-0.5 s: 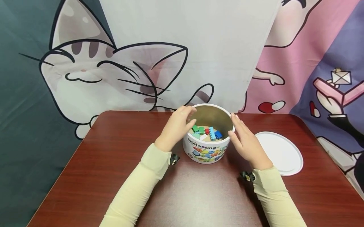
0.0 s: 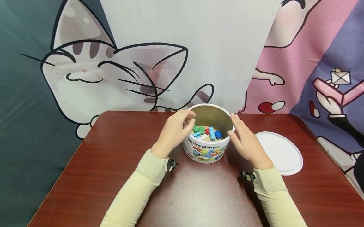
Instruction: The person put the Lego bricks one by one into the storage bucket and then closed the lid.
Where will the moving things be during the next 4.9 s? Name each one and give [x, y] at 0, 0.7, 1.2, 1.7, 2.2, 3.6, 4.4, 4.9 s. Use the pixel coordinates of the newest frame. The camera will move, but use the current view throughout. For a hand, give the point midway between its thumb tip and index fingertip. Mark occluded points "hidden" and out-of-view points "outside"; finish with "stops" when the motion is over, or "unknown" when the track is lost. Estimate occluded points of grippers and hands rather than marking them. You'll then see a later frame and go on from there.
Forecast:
white round bucket lid: [278, 153] [278, 153] [278, 153] [278, 153] [276, 153] [275, 131] [264, 129] [232, 130]
left hand: [193, 119] [220, 153] [241, 169] [252, 161] [258, 155] [257, 142] [225, 137] [199, 118]
right hand: [229, 124] [242, 124] [270, 125] [293, 137] [301, 148] [301, 121] [290, 110] [261, 118]

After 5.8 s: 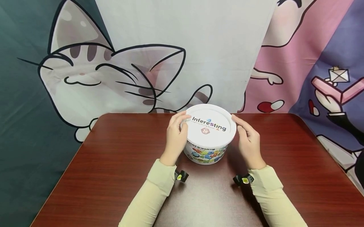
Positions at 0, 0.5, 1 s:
left hand: [187, 120] [188, 117] [194, 112]
right hand: [236, 121] [230, 122] [219, 114]

